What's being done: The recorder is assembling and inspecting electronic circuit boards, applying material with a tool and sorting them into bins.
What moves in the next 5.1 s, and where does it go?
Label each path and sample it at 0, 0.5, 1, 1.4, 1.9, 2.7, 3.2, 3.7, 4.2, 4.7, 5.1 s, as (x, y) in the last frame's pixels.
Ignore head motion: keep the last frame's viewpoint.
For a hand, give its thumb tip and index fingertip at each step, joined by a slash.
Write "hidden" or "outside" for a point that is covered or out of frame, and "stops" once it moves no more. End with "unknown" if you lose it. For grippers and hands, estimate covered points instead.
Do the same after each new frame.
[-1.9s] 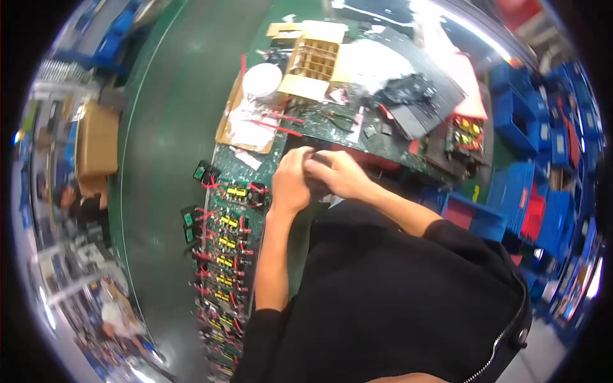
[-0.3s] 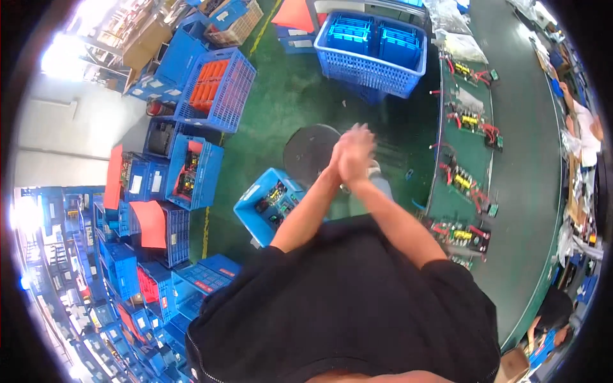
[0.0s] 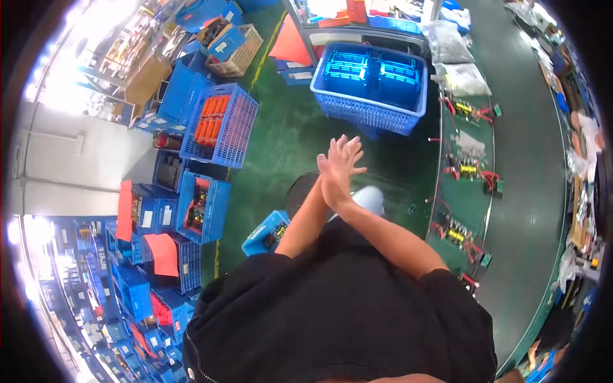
stack of red foam sheets: (292, 43) (292, 43) (292, 43) (309, 38) (297, 48) (255, 18) (248, 11) (206, 147) (248, 187) (306, 183) (329, 168)
left hand: (352, 144)/(364, 138) (316, 85)/(329, 89) (186, 168)/(189, 162) (157, 156)/(163, 157) (150, 124)/(156, 125) (234, 40)/(249, 44) (251, 40)/(263, 42) (254, 73)/(269, 74) (292, 121)/(295, 128) (321, 117)/(322, 123) (332, 118)/(332, 117)
right hand: (360, 138)/(368, 129) (306, 94)/(314, 76) (293, 59)/(298, 71) (313, 59)/(311, 62) (304, 59)/(305, 71) (270, 31)/(276, 30) (224, 47)/(229, 43) (170, 215)/(172, 242) (225, 233)/(228, 243) (306, 212)/(309, 214) (262, 256)/(261, 260)

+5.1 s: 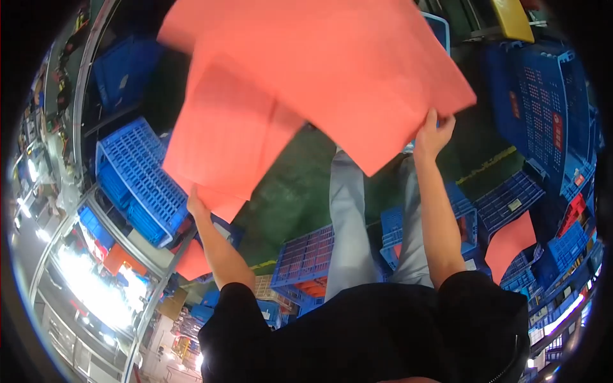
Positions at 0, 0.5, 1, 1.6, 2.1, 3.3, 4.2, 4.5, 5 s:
stack of red foam sheets: (230, 134) (232, 103) (229, 88) stops
red foam sheet: (345, 67) (412, 68) (384, 74) (387, 72) (383, 79) stops
left hand: (196, 183)/(200, 183) (190, 184)/(195, 186) (189, 192)/(186, 208) (362, 136)/(358, 130) (289, 207)/(289, 212) unknown
right hand: (435, 109)/(443, 105) (386, 128)/(390, 129) (396, 125)/(417, 132) (394, 73)/(402, 63) (544, 126)/(542, 124) unknown

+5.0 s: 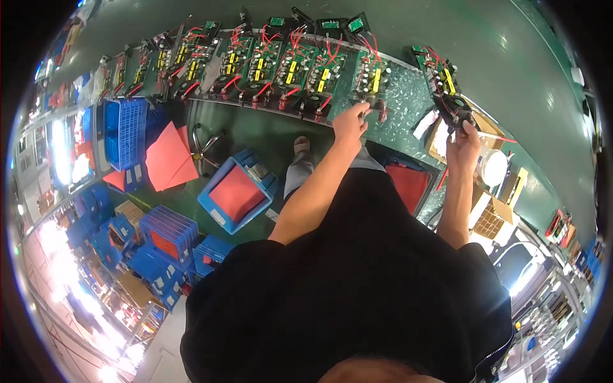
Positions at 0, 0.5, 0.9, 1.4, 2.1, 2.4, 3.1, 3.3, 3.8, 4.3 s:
green circuit board with fan: (446, 93) (486, 56) (183, 72) (184, 221) (247, 190) (253, 188) (249, 190) stops
green circuit board with fan: (370, 84) (333, 79) (184, 218) (225, 238) (261, 196) (276, 189) (258, 198) stops
green circuit board with fan: (321, 84) (321, 84) (321, 84) (321, 84) (321, 84) (321, 84) (321, 84) (321, 84) (325, 81) (377, 58)
green circuit board with fan: (290, 77) (290, 77) (290, 77) (290, 77) (290, 77) (290, 77) (290, 77) (290, 77) (288, 73) (278, 57)
left hand: (367, 104)/(365, 108) (316, 99)/(324, 108) (202, 245)/(210, 240) (234, 237)/(238, 236) (269, 191)/(270, 190) (290, 183)/(291, 181) (233, 193)/(236, 195) (223, 141)/(229, 144) (280, 96)/(280, 98) (276, 82)/(280, 82)
right hand: (466, 123)/(466, 116) (525, 116)/(521, 102) outside (186, 185)/(187, 184) (262, 174)/(262, 172) (267, 176)/(270, 174) (237, 112)/(242, 107) (328, 86)/(330, 91) (321, 105)/(319, 112) (399, 95)/(397, 93)

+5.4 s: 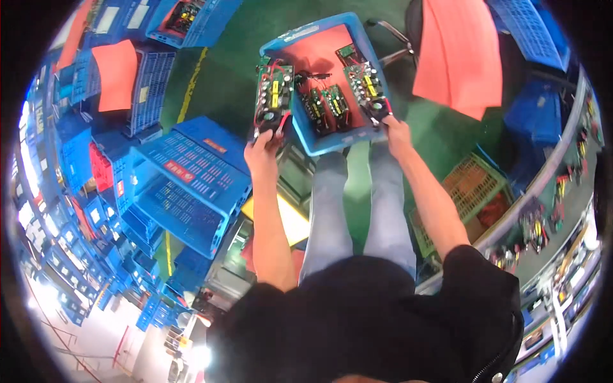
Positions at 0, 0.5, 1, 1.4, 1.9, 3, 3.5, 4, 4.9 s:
red foam sheet: hidden hidden hidden hidden hidden (416, 103) (332, 78) (328, 85) (330, 66)
green circuit board with fan: (369, 91) (354, 95) (362, 97) (362, 97) (362, 97) (362, 97) hidden hidden hidden
green circuit board with fan: (274, 96) (299, 77) (314, 63) (319, 48) (329, 42) (329, 42) hidden hidden hidden
left hand: (270, 133)/(269, 128) (310, 116)/(312, 113) (362, 83)/(363, 86) (301, 181)/(302, 182) (309, 198)/(309, 199) (360, 82)/(351, 90) (320, 99)/(316, 101) (316, 100)/(305, 103) (479, 207)/(483, 229)
right hand: (386, 118)/(386, 119) (349, 109)/(352, 112) (353, 66)/(363, 64) (343, 38)/(348, 36) (334, 73)/(337, 68) (434, 144)/(431, 132) (388, 123)/(389, 113) (360, 105)/(369, 88) (458, 262)/(472, 258)

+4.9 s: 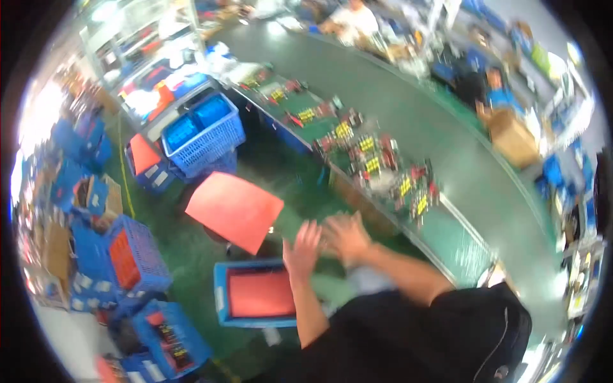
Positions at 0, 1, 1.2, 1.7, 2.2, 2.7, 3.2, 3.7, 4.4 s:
green circuit board with fan: (422, 204) (422, 200) (432, 212) (441, 213) (461, 211) (447, 198) (367, 219) (441, 376) hidden
green circuit board with fan: (404, 188) (421, 172) (430, 167) (432, 171) (436, 176) (397, 186) (279, 277) outside hidden
left hand: (287, 236)/(309, 223) (391, 202)/(388, 201) (407, 208)/(403, 205) (407, 209)/(404, 207) (399, 215)/(395, 212) (355, 242)/(348, 225) (285, 320)/(267, 297) outside unknown
right hand: (331, 238)/(329, 227) (409, 233)/(408, 234) (431, 245)/(429, 244) (440, 247)/(437, 247) (460, 249)/(455, 248) (457, 245)/(452, 238) (412, 243)/(401, 234) (485, 317)/(470, 316) (534, 377)/(524, 379)

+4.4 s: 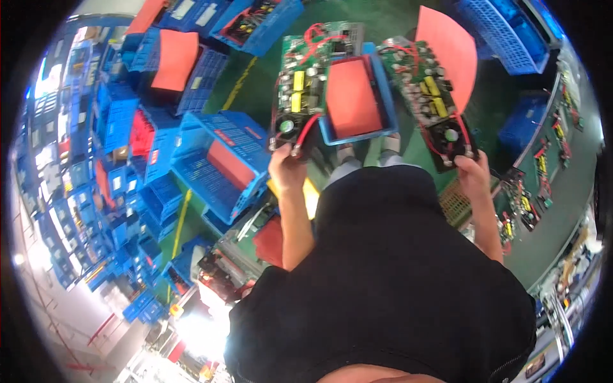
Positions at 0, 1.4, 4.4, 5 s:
green circuit board with fan: (429, 101) (370, 79) (423, 76) (423, 76)
green circuit board with fan: (300, 91) (354, 87) (445, 81) (445, 81)
left hand: (287, 146)/(285, 125) (366, 98)/(366, 97) (453, 66)/(454, 72) (517, 130)/(512, 128)
right hand: (461, 159)/(454, 146) (380, 91)/(380, 91) (521, 174)/(519, 174) (517, 166)/(509, 163)

